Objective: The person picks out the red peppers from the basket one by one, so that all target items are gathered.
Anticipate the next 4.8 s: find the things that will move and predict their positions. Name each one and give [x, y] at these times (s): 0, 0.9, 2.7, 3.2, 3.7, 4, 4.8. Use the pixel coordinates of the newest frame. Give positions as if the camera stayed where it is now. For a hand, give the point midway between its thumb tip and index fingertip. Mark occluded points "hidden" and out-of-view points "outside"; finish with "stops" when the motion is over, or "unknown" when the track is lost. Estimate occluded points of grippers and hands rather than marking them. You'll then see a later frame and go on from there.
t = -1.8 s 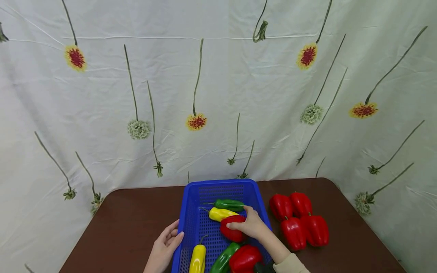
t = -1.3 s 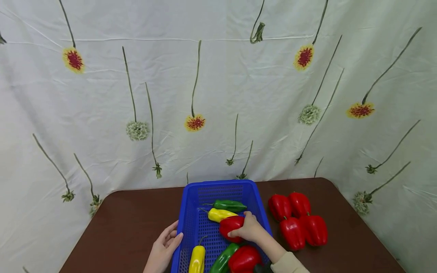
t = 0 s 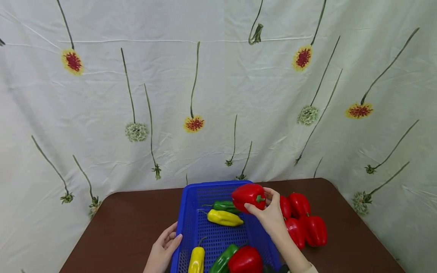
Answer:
red bell pepper: [249, 198] [294, 212] hidden [301, 260] [303, 264] stops
right hand: [248, 195] [291, 205] unknown

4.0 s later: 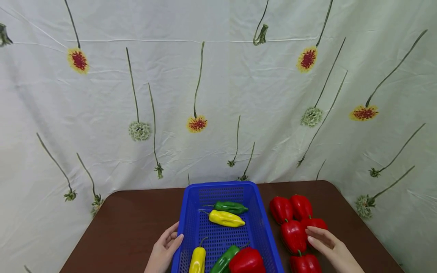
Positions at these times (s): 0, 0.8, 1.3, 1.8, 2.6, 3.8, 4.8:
red bell pepper: [247, 262] [247, 262] [247, 262] [247, 262] [247, 262] hidden [260, 229]
right hand: [297, 231] [257, 224] [239, 234] [233, 235] [223, 256] unknown

